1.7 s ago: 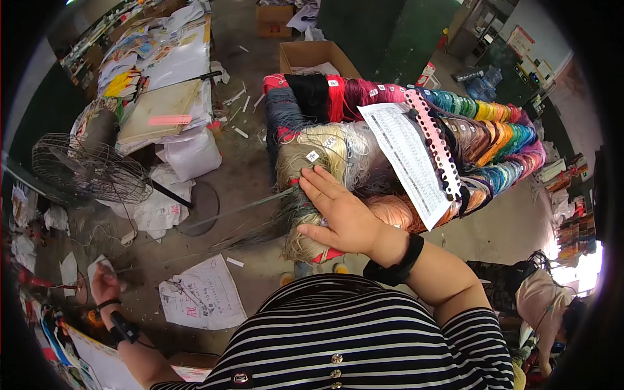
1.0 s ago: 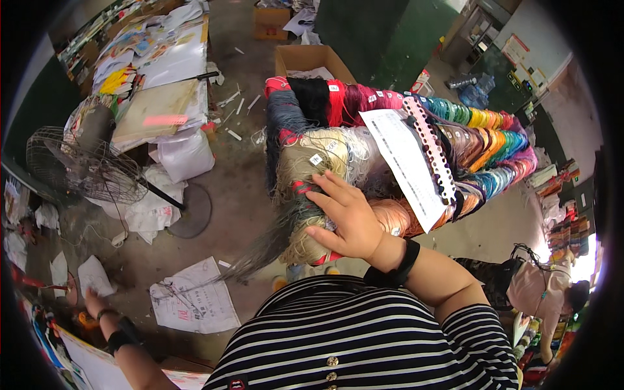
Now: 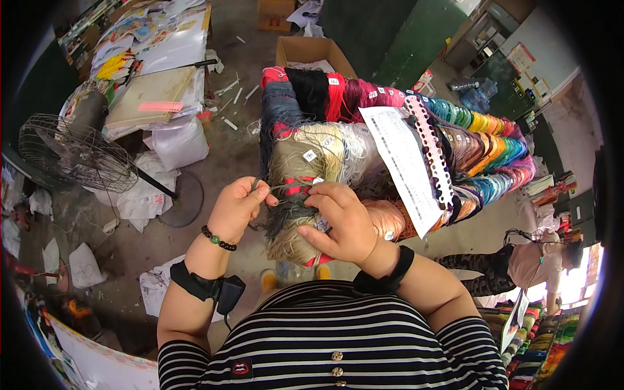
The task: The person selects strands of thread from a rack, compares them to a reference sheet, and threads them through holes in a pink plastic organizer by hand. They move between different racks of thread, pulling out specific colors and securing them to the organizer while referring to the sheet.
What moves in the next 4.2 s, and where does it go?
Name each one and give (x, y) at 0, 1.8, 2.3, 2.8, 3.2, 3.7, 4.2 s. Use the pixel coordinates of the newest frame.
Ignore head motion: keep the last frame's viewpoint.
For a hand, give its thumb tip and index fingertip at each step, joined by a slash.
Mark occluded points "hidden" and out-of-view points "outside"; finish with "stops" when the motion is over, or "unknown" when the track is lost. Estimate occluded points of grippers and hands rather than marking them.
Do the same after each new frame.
bunch of dark grey thread strands: (259, 187) (265, 191) (258, 186) (207, 200) (169, 263) (80, 377) (135, 302)
left hand: (266, 187)/(268, 191) (272, 198)/(271, 196) (256, 193)/(252, 195) (159, 213)/(159, 218) (63, 314)/(67, 320) unknown

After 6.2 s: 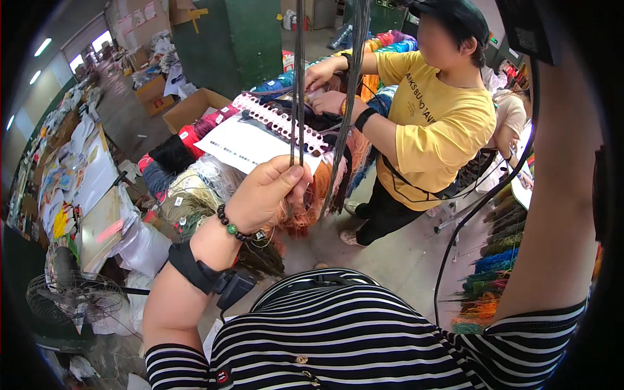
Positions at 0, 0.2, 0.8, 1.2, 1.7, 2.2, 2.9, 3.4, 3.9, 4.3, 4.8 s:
white printed reference sheet: (252, 149) (252, 149) (252, 149) (252, 149) (251, 166) (212, 193) (201, 199) (201, 194) stops
pink plastic thread organizer: (280, 123) (280, 123) (280, 123) (276, 123) (271, 137) (423, 4) (226, 175) (229, 192) (239, 194) (241, 198) (247, 202)
bunch of dark grey thread strands: (298, 88) (306, 87) (293, 191) (233, 191) hidden hidden hidden hidden hidden (196, 171) (196, 171)
left hand: (298, 169)/(308, 180) (310, 184)/(319, 178) (291, 190)/(299, 205) (236, 166)/(230, 172) (236, 169)/(236, 168) (177, 193)/(176, 182) (167, 185)/(157, 177) (174, 167)/(167, 162) (158, 168)/(142, 159) (194, 170)/(185, 170) (194, 173)/(186, 167)

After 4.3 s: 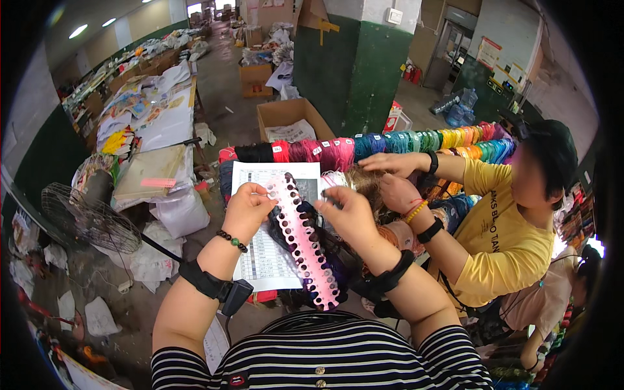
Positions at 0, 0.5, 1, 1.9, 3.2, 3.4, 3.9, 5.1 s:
pink plastic thread organizer: (303, 242) (306, 249) (308, 250) (303, 257) (313, 254) (312, 244) (361, 234) (356, 244)
bunch of dark grey thread strands: (277, 203) (277, 203) (274, 209) (269, 221) (282, 229) (283, 219) (231, 209) (317, 207)
left hand: (276, 201)/(266, 195) (274, 205)/(268, 192) (276, 209)/(272, 190) (252, 218)/(246, 204) (276, 235)/(280, 201) (273, 222)/(269, 184) (133, 190)/(138, 189) (333, 212)/(335, 226)
right hand: (320, 202)/(324, 199) (283, 200)/(285, 211) (282, 198)/(290, 205) (280, 210)/(283, 214) (299, 219)/(306, 219) (300, 223)/(299, 227) (358, 215)/(357, 219) (366, 226)/(352, 226)

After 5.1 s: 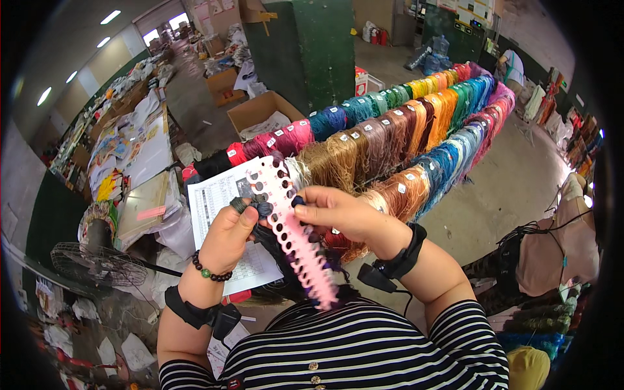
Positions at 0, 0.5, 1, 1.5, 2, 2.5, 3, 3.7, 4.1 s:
white printed reference sheet: (237, 226) (237, 226) (237, 226) (237, 228) (237, 227) (237, 227) (241, 226) (241, 201) (340, 154)
pink plastic thread organizer: (291, 232) (306, 221) (417, 122) (302, 208) (301, 209) (302, 210) (307, 191) (481, 169) (528, 215)
left hand: (253, 206)/(268, 218) (266, 224)/(264, 219) (190, 243)/(187, 243) (211, 258)/(213, 256) (215, 258)/(213, 255) (212, 258)/(211, 254) (213, 256)/(213, 253) (196, 194)/(185, 186) (298, 122)/(296, 108)
right hand: (297, 211)/(289, 213) (312, 214)/(312, 204) (428, 91)/(414, 102) (299, 187)/(298, 193) (299, 189)/(298, 195) (299, 189)/(299, 195) (303, 170)/(302, 176) (494, 154)/(483, 152) (542, 203)/(535, 197)

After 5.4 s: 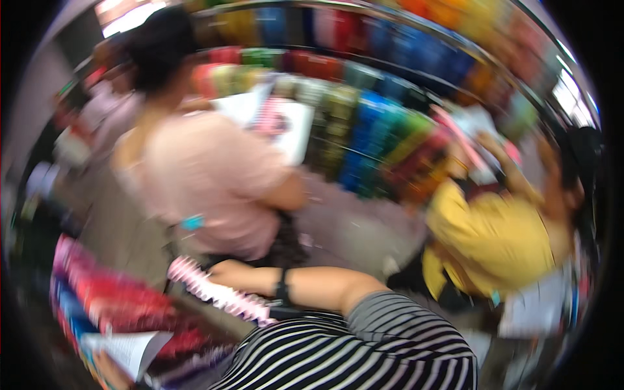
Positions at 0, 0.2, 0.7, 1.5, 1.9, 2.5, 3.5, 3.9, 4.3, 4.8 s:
white printed reference sheet: (129, 351) (124, 343) (113, 322) (100, 289) (107, 247) (141, 214) (140, 183) (136, 164) (155, 130) (137, 116)
pink plastic thread organizer: (220, 292) (214, 295) (202, 304) (213, 256) (211, 259) (211, 264) (175, 299) (103, 348) (34, 255) (20, 212)
left hand: (101, 349)/(97, 342) (89, 302)/(86, 296) (89, 281)/(91, 278) (87, 291)/(85, 286) (94, 247)/(92, 243) (130, 221)/(131, 218) (132, 176)/(137, 179) (136, 157)/(140, 160) (155, 120)/(159, 123) (137, 105)/(142, 101)
right hand: (209, 281)/(213, 284) (203, 288)/(208, 286) (198, 304)/(206, 295) (210, 253)/(213, 255) (213, 257)/(215, 258) (212, 267)/(213, 266) (167, 307)/(176, 315) (70, 355)/(84, 361) (20, 253)/(23, 249) (14, 214)/(15, 218)

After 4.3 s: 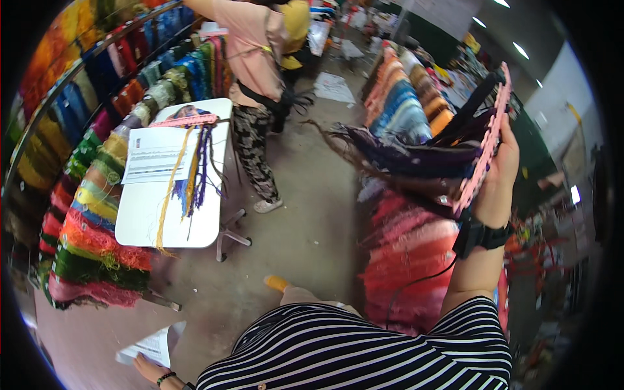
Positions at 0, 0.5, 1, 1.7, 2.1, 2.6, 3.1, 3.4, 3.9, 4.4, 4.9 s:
white printed reference sheet: (152, 346) (134, 270) (457, 300) (513, 286) (454, 299) (445, 302) (474, 326) stops
pink plastic thread organizer: (490, 141) hidden hidden outside (509, 374) (472, 349) (486, 354) (486, 348) stops
left hand: (136, 354)/(140, 351) (112, 270)/(105, 256) (497, 306)/(503, 291) (527, 308)/(535, 296) (443, 327)/(445, 318) (434, 333)/(430, 323) (473, 368)/(484, 355) (475, 361)/(487, 348) stops

